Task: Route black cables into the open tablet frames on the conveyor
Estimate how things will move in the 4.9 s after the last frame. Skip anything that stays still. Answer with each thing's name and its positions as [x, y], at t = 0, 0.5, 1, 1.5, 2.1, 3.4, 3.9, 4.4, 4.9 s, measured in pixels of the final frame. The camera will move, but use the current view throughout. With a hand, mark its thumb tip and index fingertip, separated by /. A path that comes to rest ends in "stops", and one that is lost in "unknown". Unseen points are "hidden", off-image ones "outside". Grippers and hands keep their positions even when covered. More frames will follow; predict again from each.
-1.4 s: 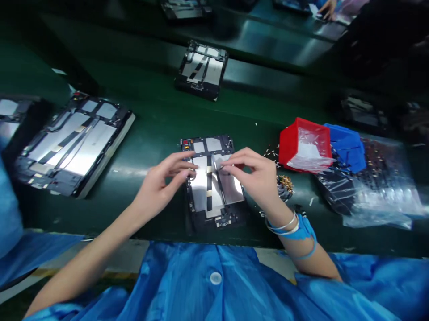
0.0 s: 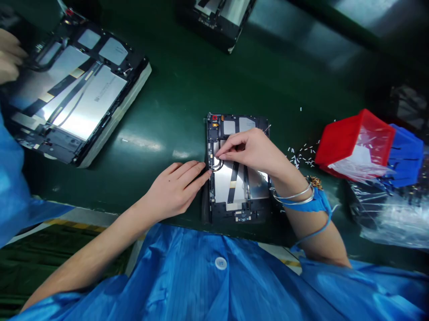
open tablet frame: [238, 169] [238, 169] [238, 169] [238, 169] [238, 169] [243, 161] [268, 39] outside outside
thin black cable: [217, 166] [217, 166] [219, 164] [221, 160] [221, 157] [217, 143] hidden hidden hidden
thin black cable: hidden hidden hidden hidden hidden hidden [302, 216] [292, 214] [291, 216]
left hand: [198, 184]/[211, 173] [196, 184]/[214, 172] [194, 182]/[209, 173] [212, 188]/[217, 170] [213, 190]/[221, 169] [205, 191]/[204, 158] [240, 28]/[244, 24] [259, 61]/[255, 51] [291, 142]/[292, 139]
right hand: [219, 156]/[215, 158] [216, 156]/[210, 152] [220, 152]/[221, 153] [221, 150]/[222, 151] [223, 150]/[221, 151] [254, 194]/[252, 177] [323, 227]/[313, 225] [301, 223]/[294, 225] [297, 231]/[292, 235]

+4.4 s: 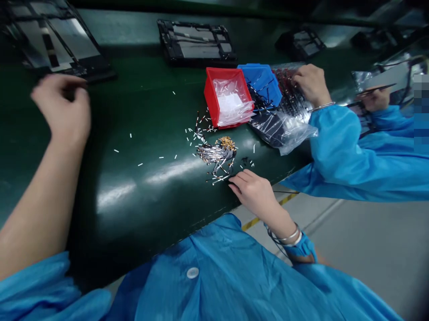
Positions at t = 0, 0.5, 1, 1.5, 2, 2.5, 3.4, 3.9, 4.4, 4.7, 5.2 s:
open tablet frame: [197, 43] [197, 43] [197, 43] [197, 43] [197, 43] [197, 43] [146, 90] [119, 114] [154, 183] stops
thin black cable: [225, 180] [219, 184] [199, 164] [195, 151] [177, 146] [231, 90] [263, 119] [229, 148] [129, 191] [109, 203] [112, 205]
left hand: [89, 85]/[85, 76] [159, 135]/[165, 130] [200, 170]/[196, 179] [184, 161]/[197, 158] [178, 150]/[180, 152] [177, 150]/[178, 150] unknown
right hand: [232, 183]/[231, 187] [227, 193]/[227, 199] [207, 164]/[200, 166] [203, 145]/[194, 147] [181, 147]/[176, 148] [228, 101]/[219, 98] [269, 130]/[269, 118] [232, 142]/[234, 144] [113, 194]/[132, 182] [83, 205]/[109, 190] [89, 203]/[110, 192]

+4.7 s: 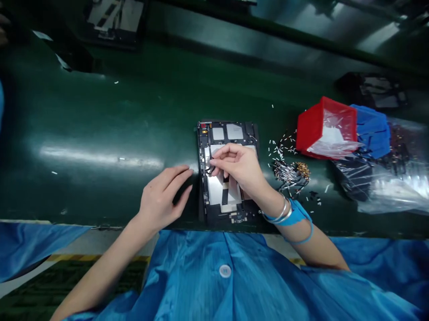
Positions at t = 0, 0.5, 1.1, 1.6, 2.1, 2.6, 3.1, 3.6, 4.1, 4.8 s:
open tablet frame: [229, 173] [229, 173] [229, 173] [229, 173] [229, 173] [229, 173] [231, 171] [237, 102] [274, 56] [274, 56]
thin black cable: [210, 169] [206, 172] [211, 170] [212, 167] [212, 162] [212, 154] [211, 161] [224, 84] hidden hidden
left hand: [189, 188]/[196, 176] [195, 191]/[199, 177] [198, 189]/[203, 176] [207, 194]/[209, 174] [208, 195]/[211, 179] [211, 190]/[213, 172] [201, 196]/[203, 173] [200, 137]/[202, 110] unknown
right hand: [204, 163]/[214, 160] [202, 163]/[212, 162] [212, 163]/[215, 162] [214, 160]/[216, 162] [214, 157]/[214, 158] [218, 149]/[216, 147] [257, 191]/[260, 190] [322, 203]/[313, 199] [305, 209]/[299, 200] [323, 200]/[318, 199]

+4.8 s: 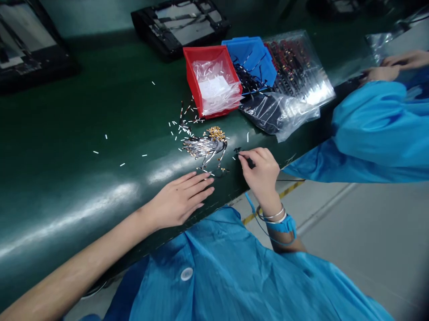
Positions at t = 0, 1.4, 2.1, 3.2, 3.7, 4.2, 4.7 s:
left hand: [203, 202]/[214, 189] [212, 195]/[221, 183] [216, 202]/[223, 184] [211, 186]/[216, 183] [210, 183]/[209, 196] [215, 197]/[216, 181] [213, 197]/[216, 181]
right hand: [242, 154]/[239, 155] [227, 169]/[224, 169] [226, 170]/[220, 169] [234, 165]/[232, 167] [212, 186]/[211, 187] [221, 160]/[221, 163] [216, 164]/[213, 166]

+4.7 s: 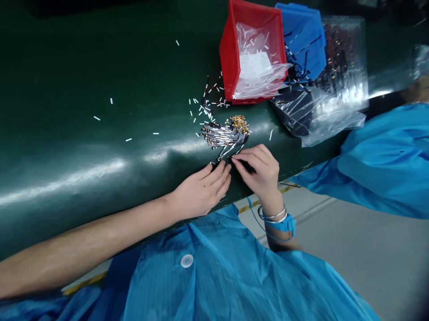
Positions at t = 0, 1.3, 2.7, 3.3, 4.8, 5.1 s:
thin black cable: hidden [234, 172] [213, 152] [185, 120] [212, 124] [143, 161]
left hand: [224, 192]/[230, 176] [225, 189]/[226, 176] [212, 157]/[217, 168] [185, 129]/[194, 83] unknown
right hand: [235, 158]/[232, 160] [239, 175]/[236, 175] [216, 154]/[210, 156] [184, 122]/[177, 129] [219, 112]/[224, 119] [132, 138]/[145, 118]

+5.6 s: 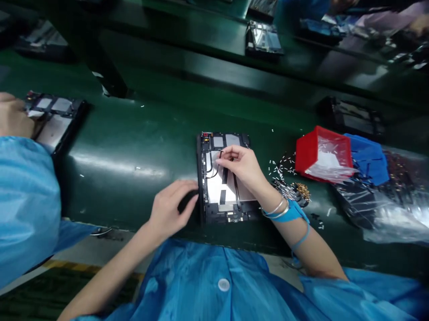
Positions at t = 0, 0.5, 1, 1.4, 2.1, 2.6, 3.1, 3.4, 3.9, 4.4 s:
open tablet frame: [228, 177] [228, 177] [228, 177] [228, 177] [228, 177] [228, 177] [228, 177] [224, 169] [237, 90] [246, 101]
thin black cable: [215, 171] [211, 168] [212, 168] [212, 168] [212, 165] [212, 161] [211, 168] [212, 165] hidden hidden
left hand: [196, 197]/[201, 191] [200, 193]/[204, 177] [200, 191]/[205, 176] [200, 191]/[203, 175] [210, 194]/[213, 174] [210, 193]/[214, 174] [211, 174]/[215, 162] [236, 221]/[250, 209] [245, 105]/[238, 97] [283, 188]/[291, 189]
right hand: [215, 162]/[219, 158] [210, 159]/[211, 157] [209, 159]/[210, 158] [210, 157]/[211, 157] [212, 156]/[213, 157] [212, 156]/[214, 157] [227, 146]/[224, 142] [326, 177]/[323, 174] [288, 226]/[285, 228] [288, 229]/[286, 231]

